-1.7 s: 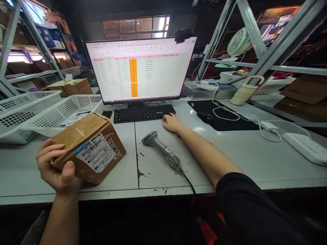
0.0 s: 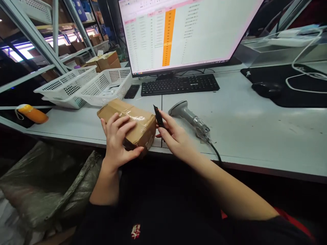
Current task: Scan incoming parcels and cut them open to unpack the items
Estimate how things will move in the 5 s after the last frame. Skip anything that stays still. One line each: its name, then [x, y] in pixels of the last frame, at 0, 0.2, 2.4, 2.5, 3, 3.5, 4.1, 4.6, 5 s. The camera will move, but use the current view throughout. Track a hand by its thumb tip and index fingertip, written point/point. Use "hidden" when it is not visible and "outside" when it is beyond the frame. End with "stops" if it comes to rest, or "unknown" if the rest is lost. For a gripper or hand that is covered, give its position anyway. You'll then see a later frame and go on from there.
small brown cardboard parcel with shipping label: [129, 124] [131, 125] [136, 125] [136, 123] [138, 125] [145, 122] [149, 122] [152, 122] [152, 121]
black utility knife: [159, 118] [165, 129] [172, 148] [167, 150] [157, 119] [171, 128] [157, 140] [169, 138] [164, 139]
left hand: [141, 150]/[127, 125] [139, 141]/[135, 124] unknown
right hand: [158, 128]/[152, 116] [165, 135]/[156, 120] [171, 143]/[161, 146] [167, 145]/[158, 149] [154, 111]/[152, 115] [176, 135]/[168, 123] [166, 144]/[153, 137] [183, 143]/[169, 135] [173, 144]/[160, 137]

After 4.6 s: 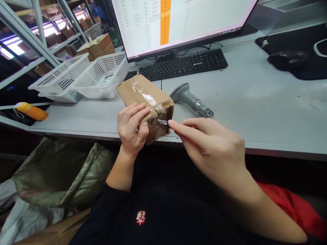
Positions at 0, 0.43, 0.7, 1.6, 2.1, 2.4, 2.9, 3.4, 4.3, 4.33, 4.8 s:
small brown cardboard parcel with shipping label: [146, 107] [146, 106] [146, 106] [132, 112] [135, 109] [139, 108] [139, 108] [136, 109] [142, 113] stops
black utility knife: [166, 123] [161, 125] [167, 122] [168, 137] [162, 79] [158, 96] [159, 107] [158, 106] [223, 89] [249, 92] [249, 92]
left hand: [144, 120]/[150, 109] [143, 120]/[149, 110] [142, 121]/[148, 110] [133, 125]/[131, 112] [132, 129]/[125, 110] [134, 127]/[130, 117] [139, 137]/[134, 127] [137, 138]/[132, 128] [126, 119]/[129, 108] [126, 116]/[129, 105] [138, 102]/[142, 90]
right hand: [182, 128]/[166, 121] [172, 130]/[157, 123] [174, 126]/[162, 119] [169, 128]/[160, 132] [164, 85]/[156, 82] [171, 101]/[159, 95] [141, 116]/[138, 120] [145, 111]/[141, 115] [216, 80]/[213, 76] [211, 76]/[208, 72] [149, 117]/[145, 108]

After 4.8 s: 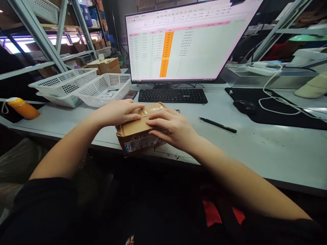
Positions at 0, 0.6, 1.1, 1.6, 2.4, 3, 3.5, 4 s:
small brown cardboard parcel with shipping label: [142, 129] [137, 126] [144, 128] [143, 124] [143, 123] [96, 118] [50, 113] [77, 113]
grey barcode scanner: [177, 112] [177, 112] [177, 112] [177, 112] [177, 112] [177, 112] [177, 112] [181, 126]
light blue product box: hidden [143, 117] [143, 117] [143, 117] [143, 117] [135, 121] [142, 119] [145, 127]
left hand: [140, 118]/[144, 109] [132, 95]/[140, 89] [136, 103]/[138, 100] [143, 126]/[135, 128] [135, 143]/[113, 123] unknown
right hand: [149, 131]/[146, 124] [146, 130]/[146, 125] [151, 137]/[144, 137] [151, 114]/[147, 104] [166, 108]/[159, 98] [153, 121]/[130, 105] [158, 129]/[145, 120] [175, 125]/[177, 112]

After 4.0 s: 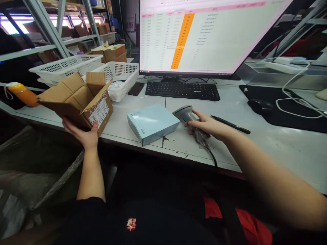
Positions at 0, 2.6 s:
grey barcode scanner: [192, 124] [193, 111]
left hand: [97, 122]/[62, 118] [114, 121]/[107, 112]
right hand: [187, 122]/[189, 108] [163, 122]/[167, 109]

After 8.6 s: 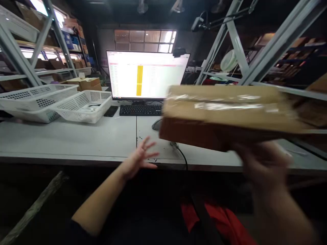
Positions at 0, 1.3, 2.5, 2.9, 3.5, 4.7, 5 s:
flat brown cardboard parcel with white lettering: [230, 117] [106, 131] [106, 128] [109, 130] [112, 131] [114, 135] [110, 140]
left hand: [141, 150]/[151, 138] [87, 133]/[89, 129] [87, 139]/[85, 128] [98, 138]/[90, 132] [101, 141]/[90, 134] unknown
right hand: [211, 142]/[211, 142] [164, 111]/[161, 108] [159, 130]/[153, 119] [160, 121]/[157, 124] [163, 116]/[161, 116] [142, 141]/[134, 134] [168, 121]/[170, 119]

